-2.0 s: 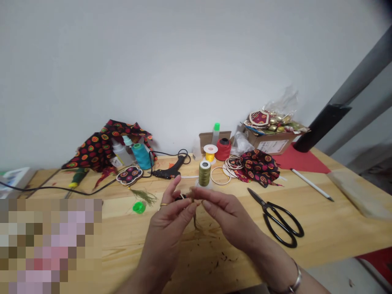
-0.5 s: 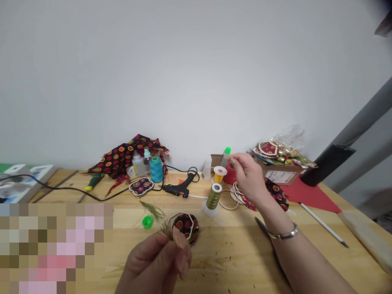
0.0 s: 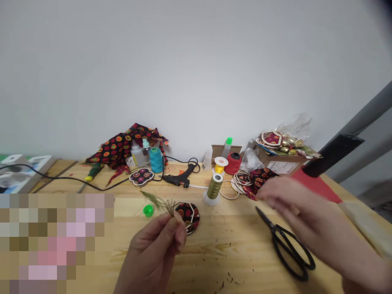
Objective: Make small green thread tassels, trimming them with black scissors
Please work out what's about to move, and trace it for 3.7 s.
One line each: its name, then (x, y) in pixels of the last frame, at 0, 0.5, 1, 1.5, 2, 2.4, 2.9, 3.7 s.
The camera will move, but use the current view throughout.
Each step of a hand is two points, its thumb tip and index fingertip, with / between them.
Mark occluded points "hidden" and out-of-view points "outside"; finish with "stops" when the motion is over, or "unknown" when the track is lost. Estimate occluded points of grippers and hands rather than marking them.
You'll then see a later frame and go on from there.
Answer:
green thread bundle: (171, 210) (204, 224) (208, 228) (215, 227) (218, 242) (229, 265) (225, 256) (219, 241)
left hand: (181, 217)/(181, 231) (205, 221)/(209, 221) (204, 219)/(205, 215) (195, 220)/(197, 214) (187, 240)/(190, 243) (202, 230)/(212, 224) (229, 251)/(236, 270) (221, 240)/(226, 250)
right hand: (276, 206)/(260, 199) (220, 216)/(207, 207) (215, 231)/(213, 243) (238, 226)/(241, 240) (250, 233)/(251, 248) (237, 250)/(238, 266) (232, 254)/(233, 269) (253, 226)/(245, 219)

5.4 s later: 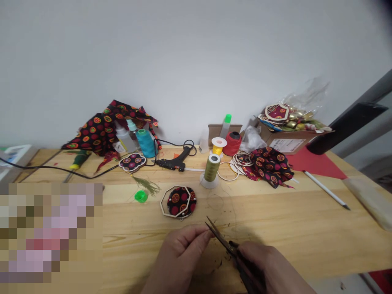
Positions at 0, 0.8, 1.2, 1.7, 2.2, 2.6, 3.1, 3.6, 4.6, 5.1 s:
green thread bundle: (211, 231) (208, 228) (197, 221) (193, 218) (192, 217) (202, 213) (204, 214) (204, 215) (213, 224) (214, 224)
black scissors: (235, 255) (241, 252) (283, 219) (288, 222) stops
left hand: (214, 230)/(222, 234) (209, 227)/(216, 229) (198, 217)/(203, 223) (194, 215)/(199, 218) (192, 213)/(198, 216) (204, 208)/(209, 211) (209, 209)/(211, 211) (211, 211)/(211, 214) (213, 222)/(219, 231) (215, 222)/(220, 236)
right hand: (236, 289)/(233, 278) (244, 269)/(249, 275) (283, 221)/(286, 223) (217, 230)/(214, 238) (222, 224)/(220, 235) (211, 222)/(213, 233) (205, 225)/(207, 235) (203, 228)/(204, 239) (212, 219)/(217, 227) (215, 214)/(220, 226)

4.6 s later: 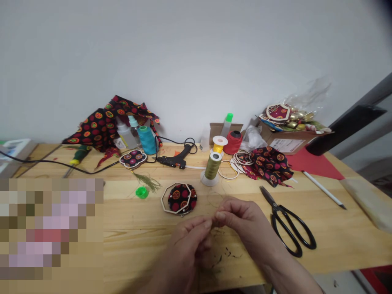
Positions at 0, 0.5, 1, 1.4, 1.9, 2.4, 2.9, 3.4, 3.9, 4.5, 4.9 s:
green thread bundle: (214, 220) (215, 220) (216, 219) (217, 221) (218, 220) (217, 217) (218, 219) (217, 217) (219, 225) (221, 215) (222, 205)
left hand: (214, 218)/(220, 226) (216, 218)/(220, 231) (216, 220)/(223, 230) (220, 222)/(224, 233) (219, 222)/(222, 233) (219, 221)/(221, 234) (220, 224)/(221, 237) (217, 223)/(219, 235) (222, 226)/(223, 246) (218, 219)/(219, 239) (204, 212)/(213, 204)
right hand: (213, 215)/(218, 223) (216, 210)/(221, 222) (215, 211)/(223, 224) (215, 212)/(224, 225) (218, 206)/(219, 215) (219, 225)/(220, 227) (223, 213)/(227, 225) (222, 218)/(217, 216) (218, 231)/(215, 222) (224, 203)/(230, 207) (230, 184)/(237, 191)

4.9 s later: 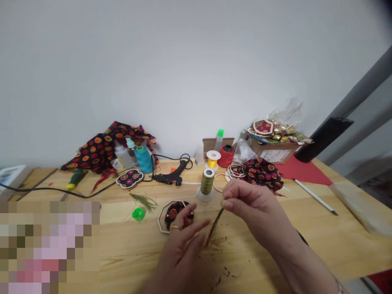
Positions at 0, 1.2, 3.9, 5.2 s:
green thread bundle: (214, 224) (218, 224) (182, 255) (189, 255)
right hand: (220, 203)/(227, 209) (220, 195)/(227, 207) (270, 218)/(258, 212) (216, 220)/(211, 226)

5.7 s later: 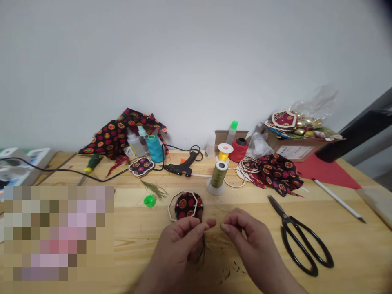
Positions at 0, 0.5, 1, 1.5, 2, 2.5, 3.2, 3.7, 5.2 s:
green thread bundle: (203, 241) (208, 237) (212, 238) (212, 234) (211, 228) (207, 243) (193, 225) (188, 210) (215, 217)
left hand: (210, 223)/(209, 236) (216, 230)/(216, 241) (220, 232)/(217, 247) (221, 229)/(222, 244) (219, 228)/(213, 248) (211, 222)/(208, 234) (199, 213)/(198, 228) (197, 211)/(193, 218) (225, 221)/(215, 237)
right hand: (225, 224)/(225, 236) (223, 220)/(215, 234) (216, 229)/(220, 236) (214, 225)/(220, 237) (215, 217)/(218, 229) (224, 218)/(219, 220) (224, 213)/(222, 221) (238, 202)/(237, 207) (214, 215)/(215, 221)

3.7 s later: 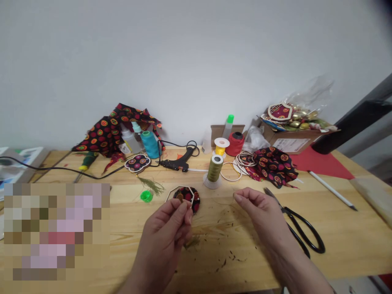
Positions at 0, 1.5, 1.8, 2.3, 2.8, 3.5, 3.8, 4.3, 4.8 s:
green thread bundle: (183, 203) (210, 209) (213, 216) (216, 222) (218, 220) (219, 223) (206, 216) (200, 212) (204, 215)
left hand: (192, 203)/(188, 211) (219, 212)/(210, 228) (222, 217)/(211, 235) (224, 221)/(217, 237) (221, 223)/(218, 245) (222, 229)/(228, 243) (210, 215)/(214, 215) (206, 212)/(207, 210) (202, 210)/(201, 211)
right hand: (233, 194)/(232, 199) (209, 207)/(210, 213) (212, 215)/(208, 209) (215, 224)/(212, 219) (215, 221)/(222, 223) (216, 213)/(223, 222) (215, 200)/(207, 196) (203, 226)/(190, 213) (218, 216)/(216, 225)

